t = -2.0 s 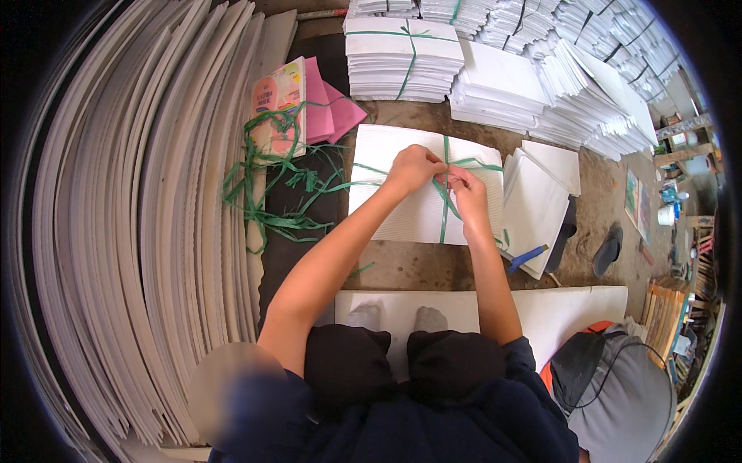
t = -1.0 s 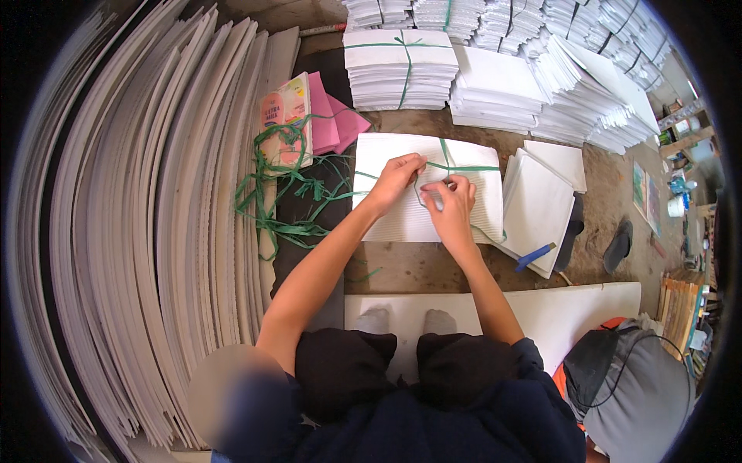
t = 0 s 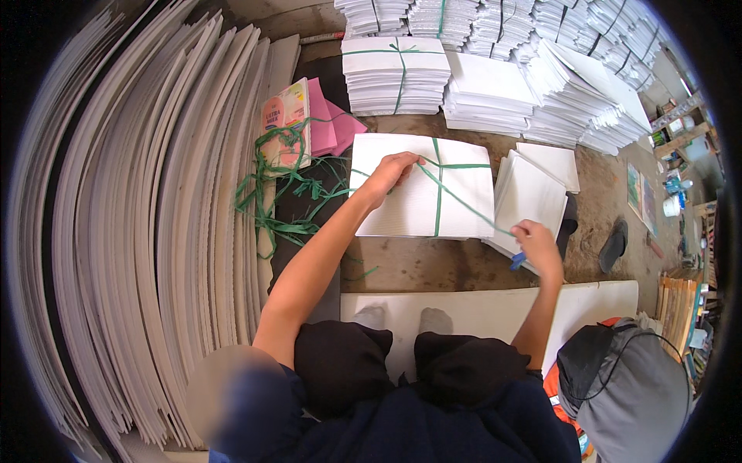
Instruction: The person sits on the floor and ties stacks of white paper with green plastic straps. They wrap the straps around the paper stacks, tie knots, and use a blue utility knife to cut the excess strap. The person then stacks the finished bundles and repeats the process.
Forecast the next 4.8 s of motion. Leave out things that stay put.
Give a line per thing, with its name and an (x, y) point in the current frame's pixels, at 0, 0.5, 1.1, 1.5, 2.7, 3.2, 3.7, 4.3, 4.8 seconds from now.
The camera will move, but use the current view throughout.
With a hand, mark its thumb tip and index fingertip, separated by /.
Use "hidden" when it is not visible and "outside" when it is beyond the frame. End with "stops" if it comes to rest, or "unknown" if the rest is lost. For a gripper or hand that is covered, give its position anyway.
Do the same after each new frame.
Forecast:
left hand: (416, 156)/(419, 170) (403, 154)/(407, 163) (407, 152)/(404, 164) (411, 161)/(405, 169) (419, 169)/(406, 167) (426, 179)/(414, 176) (430, 179)/(423, 173) (434, 175)/(429, 175) (426, 167)/(421, 167)
right hand: (516, 226)/(523, 230) (396, 201)/(401, 197) (432, 192)/(436, 190) (452, 181)/(454, 184) (437, 185)/(448, 173) (443, 180)/(459, 174) (437, 182)/(455, 178) (439, 179)/(459, 174) (506, 174)/(512, 172)

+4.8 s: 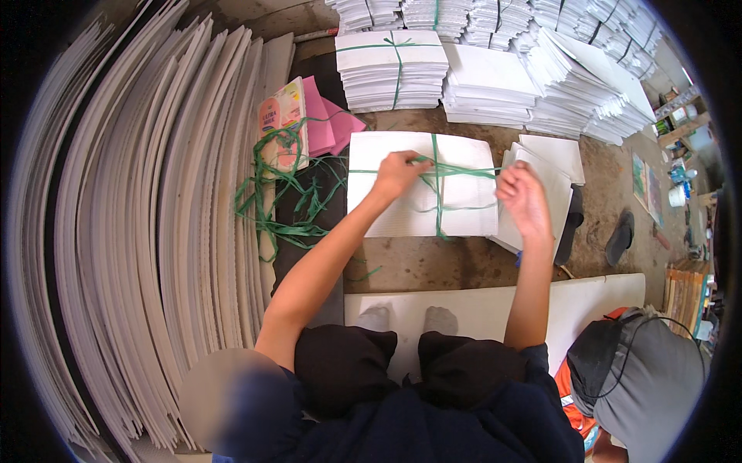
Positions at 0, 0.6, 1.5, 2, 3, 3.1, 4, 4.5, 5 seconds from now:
green plastic strap: (439, 170) (441, 175) (440, 180) (442, 177) (427, 171) (424, 170) (430, 173) stops
left hand: (429, 163)/(424, 163) (376, 162)/(370, 169) (408, 173)/(399, 170) (405, 174)/(392, 182) (417, 167)/(423, 181) (413, 164)/(417, 179) (419, 163)/(413, 163) (414, 163)/(414, 170) (410, 163)/(409, 170)
right hand: (512, 169)/(518, 168) (479, 220)/(483, 213) (473, 190)/(475, 187) (489, 177)/(488, 184) (433, 138)/(430, 130) (441, 157)/(441, 142) (429, 165)/(438, 151) (430, 168)/(426, 143) (565, 174)/(564, 179)

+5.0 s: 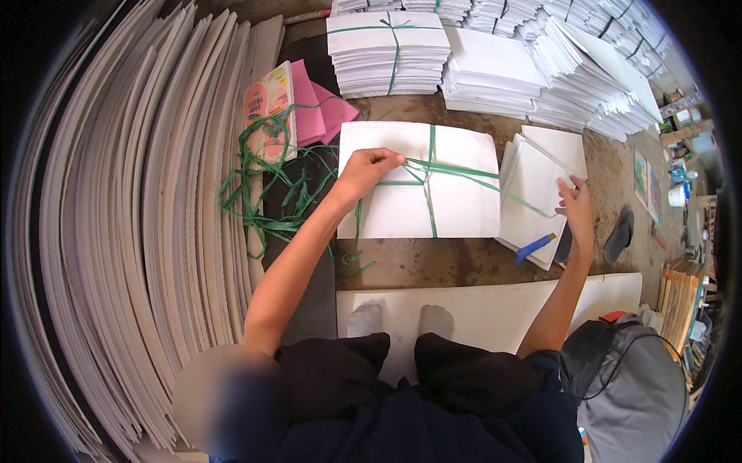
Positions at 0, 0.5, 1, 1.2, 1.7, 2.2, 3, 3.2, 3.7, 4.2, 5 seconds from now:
left hand: (402, 159)/(401, 166) (402, 167)/(398, 173) (383, 173)/(372, 168) (380, 174)/(371, 169) (413, 181)/(398, 182) (412, 187)/(403, 178) (422, 195)/(419, 195) (417, 188)/(418, 194) (408, 181)/(408, 195) (402, 175)/(402, 173) (341, 170)/(327, 174)
right hand: (567, 173)/(565, 177) (434, 166)/(428, 172) (476, 192)/(475, 210) (477, 197)/(475, 215) (462, 199)/(466, 212) (455, 211)/(462, 224) (438, 178)/(438, 174) (452, 125)/(455, 114) (427, 179)/(426, 163) (431, 174)/(428, 153) (540, 170)/(535, 197)

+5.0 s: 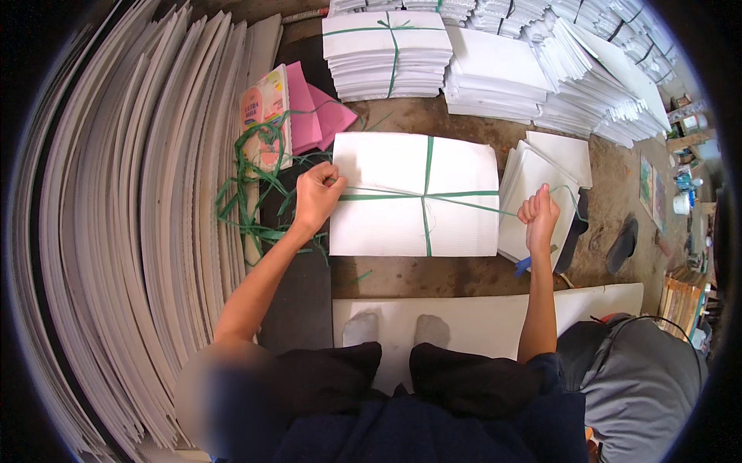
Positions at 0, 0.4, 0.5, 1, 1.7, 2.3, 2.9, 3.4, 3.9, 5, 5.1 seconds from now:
blue utility knife: (523, 265) (523, 265) (523, 265) (523, 265) (523, 265) (540, 240) (453, 233) (456, 236) (422, 236) (386, 242) (364, 257)
green plastic strap: (423, 196) (425, 195) (422, 196) (425, 196) (408, 188) (420, 193) (424, 202) (426, 193) stops
left hand: (340, 181)/(325, 185) (339, 182)/(325, 188) (341, 186)/(327, 197) (431, 265)/(427, 266) (491, 257)/(489, 271) (492, 267)/(486, 280) (384, 278)/(395, 251) (399, 201)/(402, 217) (394, 212)/(391, 232) (322, 216)/(331, 233) (286, 219)/(301, 229)
right hand: (548, 185)/(541, 212) (546, 196)/(541, 223) (537, 213)/(533, 240) (448, 259)/(452, 281) (523, 260)/(536, 265) (534, 240)/(522, 245) (428, 240)/(439, 244) (437, 247)/(437, 245) (424, 257)/(428, 257) (399, 259)/(400, 262) (377, 266)/(381, 279)

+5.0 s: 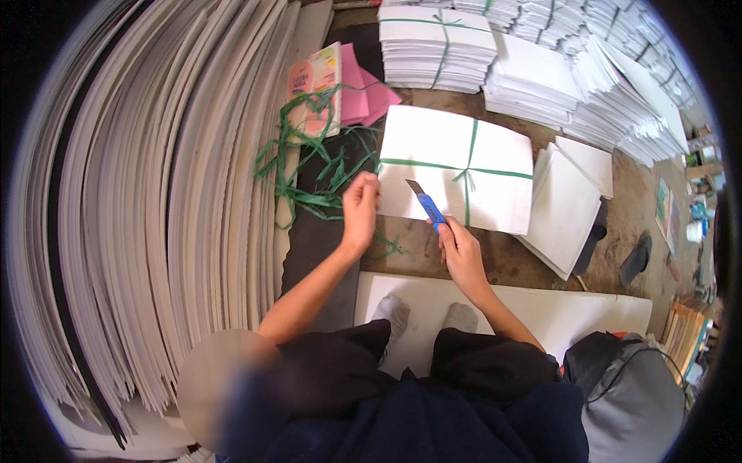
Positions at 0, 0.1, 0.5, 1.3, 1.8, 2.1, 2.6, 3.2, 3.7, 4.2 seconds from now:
blue utility knife: (429, 208) (405, 222) (342, 223) (344, 239) stops
left hand: (371, 176)/(378, 193) (334, 175)/(346, 188) (310, 252)/(297, 241) (440, 171)/(439, 156) (432, 163)/(426, 151) (419, 197)/(410, 173) (457, 224)/(468, 211) (448, 226)/(462, 213) (439, 170)/(437, 159) (448, 168)/(443, 160)
right hand: (440, 225)/(438, 231) (417, 232)/(417, 247) (347, 226)/(352, 239) (504, 178)/(497, 170) (485, 187)/(483, 171) (482, 201)/(481, 180) (496, 198)/(496, 182) (494, 202)/(492, 187) (480, 185)/(483, 164) (475, 183)/(481, 155)

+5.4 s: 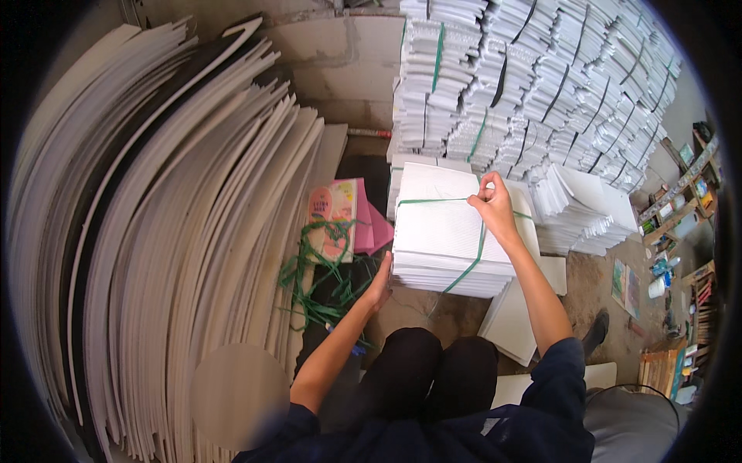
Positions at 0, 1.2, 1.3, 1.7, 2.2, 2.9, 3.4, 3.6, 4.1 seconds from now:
white paper stack tied with green strap: (461, 229) (499, 231) (497, 230) (497, 236) (500, 241) (445, 187) (426, 186) (416, 183) (433, 184)
white paper stack tied with green strap: (423, 161) (415, 197) (413, 197) (413, 197) (400, 190) (306, 152) (280, 166) (278, 170) (318, 171)
green plastic strap: (478, 204) (512, 226) (510, 225) (508, 229) (520, 232) (455, 165) (433, 161) (424, 161) (435, 176)
left hand: (387, 253)/(392, 255) (437, 186)/(428, 176) (435, 184)/(427, 177) (433, 178)/(433, 174) (401, 143)/(397, 149) (263, 123)/(271, 136) (223, 140)/(230, 152) (237, 146)/(242, 159) (326, 129)/(323, 140)
right hand: (470, 199)/(481, 187) (509, 221)/(516, 224) (507, 220)/(514, 223) (505, 223)/(512, 226) (520, 221)/(529, 226) (455, 152)/(465, 154) (425, 149)/(437, 150) (421, 150)/(428, 147) (436, 155)/(443, 146)

